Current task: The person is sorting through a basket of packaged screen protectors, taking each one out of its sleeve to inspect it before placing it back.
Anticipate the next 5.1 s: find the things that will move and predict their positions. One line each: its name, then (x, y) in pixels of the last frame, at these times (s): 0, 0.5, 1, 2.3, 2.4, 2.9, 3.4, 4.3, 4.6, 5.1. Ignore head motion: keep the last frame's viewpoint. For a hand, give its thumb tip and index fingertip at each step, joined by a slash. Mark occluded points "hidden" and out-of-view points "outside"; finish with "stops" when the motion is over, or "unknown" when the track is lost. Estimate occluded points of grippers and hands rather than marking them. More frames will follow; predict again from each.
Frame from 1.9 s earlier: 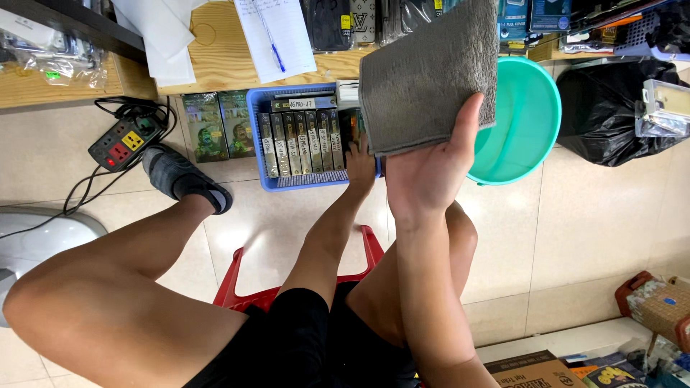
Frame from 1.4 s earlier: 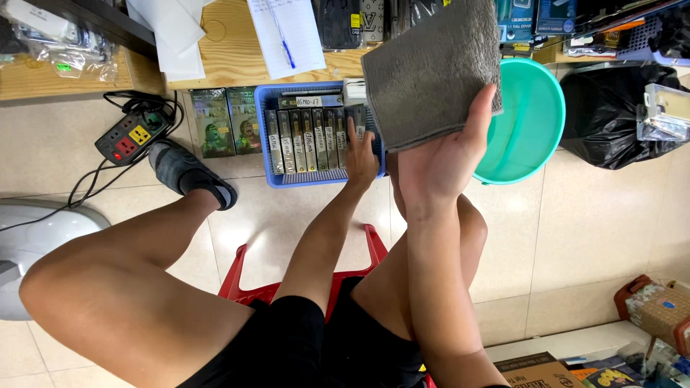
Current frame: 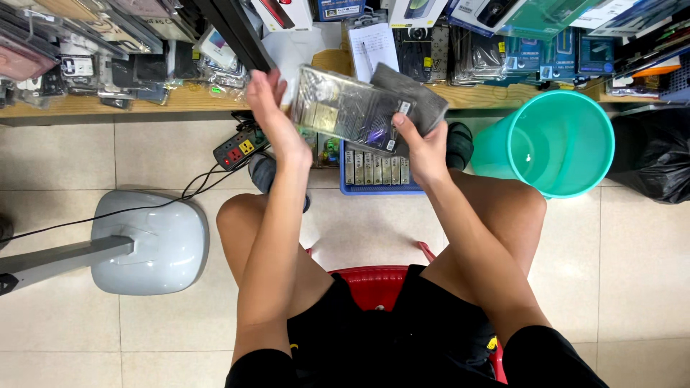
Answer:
gray cleaning cloth: (415, 95) (351, 154) (395, 116) (407, 120) (405, 121) (418, 121) (383, 133) (414, 105) (395, 140) (360, 142)
holographic screen protector box: (350, 109) (332, 98) (374, 154) (344, 109) (344, 110) (356, 112) (343, 122) (371, 137) (349, 113) (334, 114)
left hand: (255, 80)/(264, 73) (305, 84)/(326, 78) (375, 105)/(377, 95) (311, 68)/(313, 64) (310, 68)/(312, 57) (328, 74)/(330, 54) (320, 85)/(313, 80) (352, 99)/(352, 87) (284, 87)/(289, 77) (313, 84)/(324, 87)
right hand: (397, 115)/(405, 98) (344, 182)/(342, 140) (391, 137)/(396, 93) (377, 127)/(379, 93) (377, 128)/(380, 96) (398, 127)/(399, 107) (369, 145)/(369, 116) (446, 101)/(407, 84) (374, 154)/(378, 125) (365, 176)/(355, 124)

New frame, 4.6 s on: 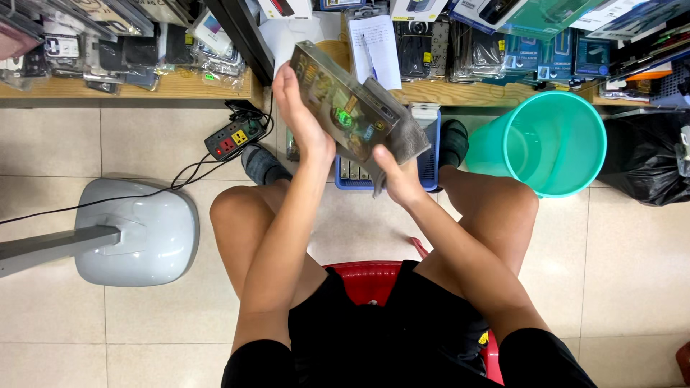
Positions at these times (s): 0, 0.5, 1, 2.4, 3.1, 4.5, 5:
gray cleaning cloth: (397, 135) (364, 135) (412, 105) (393, 139) (422, 89) (375, 175) (427, 111)
holographic screen protector box: (351, 106) (335, 106) (389, 159) (359, 128) (385, 173) (311, 89) (383, 106)
left hand: (287, 75)/(291, 65) (315, 74)/(326, 78) (399, 112)/(405, 95) (361, 87)/(342, 80) (404, 132)/(395, 116) (264, 71)/(255, 75) (394, 110)/(379, 92)
right hand: (376, 148)/(380, 119) (368, 170)/(358, 116) (418, 120)/(413, 78) (374, 136)/(389, 104) (469, 71)/(425, 61) (381, 155)/(390, 184) (428, 135)/(421, 89)

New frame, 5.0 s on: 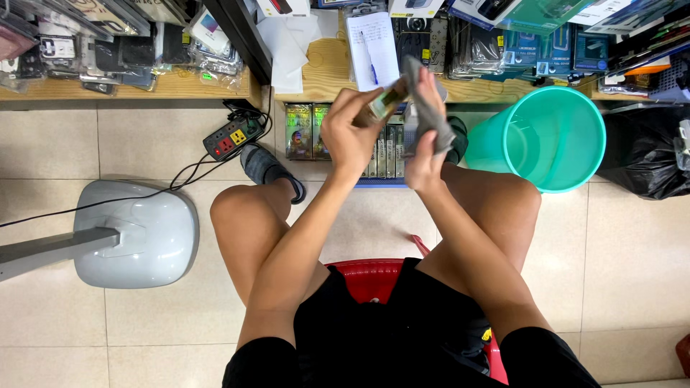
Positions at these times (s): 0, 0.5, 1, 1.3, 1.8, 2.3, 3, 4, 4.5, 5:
gray cleaning cloth: (428, 108) (419, 101) (435, 110) (483, 91) (590, 123) (602, 136) (522, 145) stops
holographic screen protector box: (383, 103) (386, 115) (353, 87) (350, 83) (361, 87) (360, 87) (383, 102) (386, 115) (384, 119) (387, 122)
left hand: (393, 107)/(379, 89) (398, 114)/(387, 102) (365, 96)/(346, 89) (364, 90)/(345, 96) (371, 89)/(352, 104) (371, 90)/(354, 82) (393, 105)/(377, 96) (406, 138)/(388, 87) (402, 140)/(389, 92) (392, 143)/(386, 94)
right hand: (429, 132)/(422, 85) (419, 117)/(411, 67) (471, 71)/(448, 77) (508, 85)/(499, 87) (622, 93)/(621, 106) (654, 107)/(653, 117) (416, 82)/(402, 92) (399, 121)/(407, 92) (406, 120)/(409, 98) (417, 120)/(411, 109)

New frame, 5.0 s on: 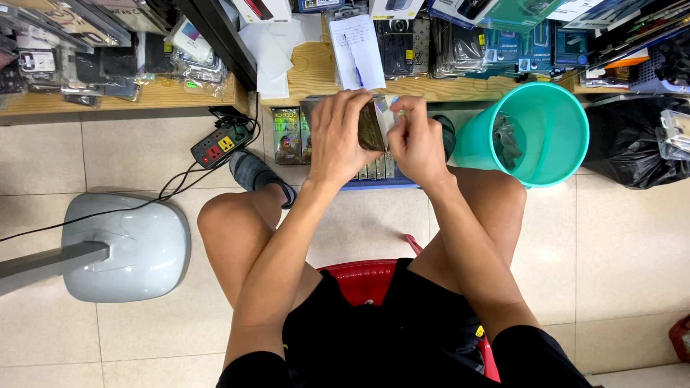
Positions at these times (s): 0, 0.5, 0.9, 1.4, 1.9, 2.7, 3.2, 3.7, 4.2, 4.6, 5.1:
holographic screen protector box: (373, 123) (376, 120) (371, 121) (355, 114) (359, 113) (378, 69) (375, 87) (254, 56) (316, 80) (409, 130) (411, 146)
stack of white-sleeved screen protectors: hidden hidden hidden hidden hidden hidden hidden (376, 103) (451, 63) (475, 58) (465, 58)
left hand: (379, 143)/(370, 96) (399, 148)/(378, 115) (398, 147)/(376, 86) (389, 140)/(349, 72) (395, 138)/(355, 81) (374, 102)/(302, 60) (388, 148)/(368, 76) (258, 103)/(277, 68) (268, 90)/(327, 69) (410, 160)/(406, 145) (412, 170)/(389, 167)
right hand: (402, 120)/(396, 109) (394, 105)/(388, 94) (387, 116)/(385, 99) (379, 133)/(375, 105) (386, 126)/(381, 111) (420, 95)/(419, 83) (394, 111)/(369, 101) (405, 99)/(392, 109) (491, 79)/(471, 76) (522, 71)/(503, 66) (516, 70)/(496, 77)

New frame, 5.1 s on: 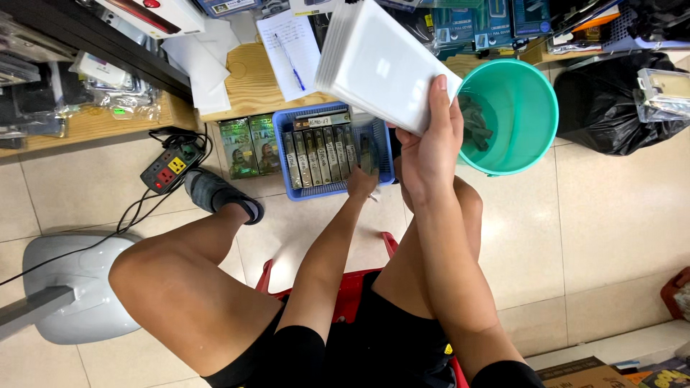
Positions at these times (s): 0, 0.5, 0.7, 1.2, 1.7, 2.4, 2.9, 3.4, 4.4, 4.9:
holographic screen protector box: (368, 149) (379, 167) (379, 167) (379, 167) (379, 167) (379, 167) (379, 167) (379, 167) hidden hidden
stack of white-sleeved screen protectors: (386, 67) (375, 69) (364, 98) (319, 199) (278, 124) (259, 143) (265, 131) (264, 128) stops
left hand: (378, 168)/(355, 167) (370, 166)/(360, 161) (338, 131)/(341, 135) (298, 206)/(347, 201) (270, 152)/(297, 135) (227, 150)/(248, 129) (233, 138)/(238, 112) (195, 135)/(222, 110) (178, 137)/(214, 114) (172, 134)/(214, 104)
right hand: (443, 77)/(426, 83) (430, 79)/(418, 74) (411, 82)/(403, 86) (315, 172)/(313, 147) (294, 162)/(293, 155) (273, 185)/(281, 192) (282, 170)/(284, 165) (284, 164)/(291, 158) (289, 158)/(290, 154) (291, 158)/(292, 154)

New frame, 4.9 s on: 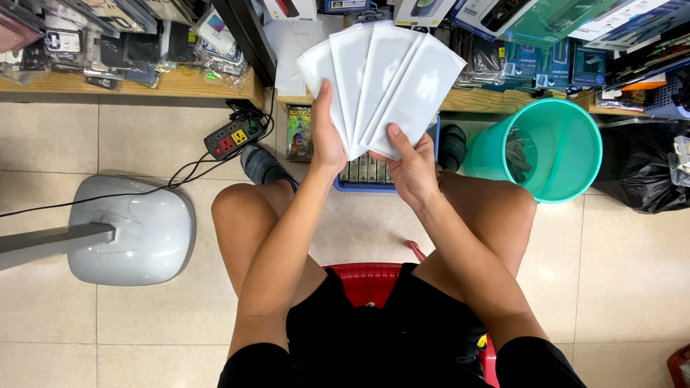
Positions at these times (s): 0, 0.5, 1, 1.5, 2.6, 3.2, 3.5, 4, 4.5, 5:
stack of white-sleeved screen protectors: (378, 88) (377, 89) (379, 87) (378, 89) (379, 86) (378, 87) (391, 88) (348, 103) (364, 110) (372, 115)
left hand: (328, 72)/(343, 65) (326, 78)/(339, 76) (324, 76)/(339, 69) (335, 68)/(341, 64) (317, 81)/(331, 65) (308, 80)/(338, 57) (355, 83)/(336, 60) (352, 93)/(336, 60) (397, 157)/(375, 60) (403, 136)/(375, 72)
right hand: (392, 123)/(390, 122) (384, 124)/(384, 123) (393, 119)/(391, 119) (386, 124)/(387, 121) (396, 124)/(392, 111) (388, 128)/(383, 113) (383, 128)/(391, 122) (358, 165)/(375, 119) (395, 124)/(370, 118) (404, 114)/(367, 109)

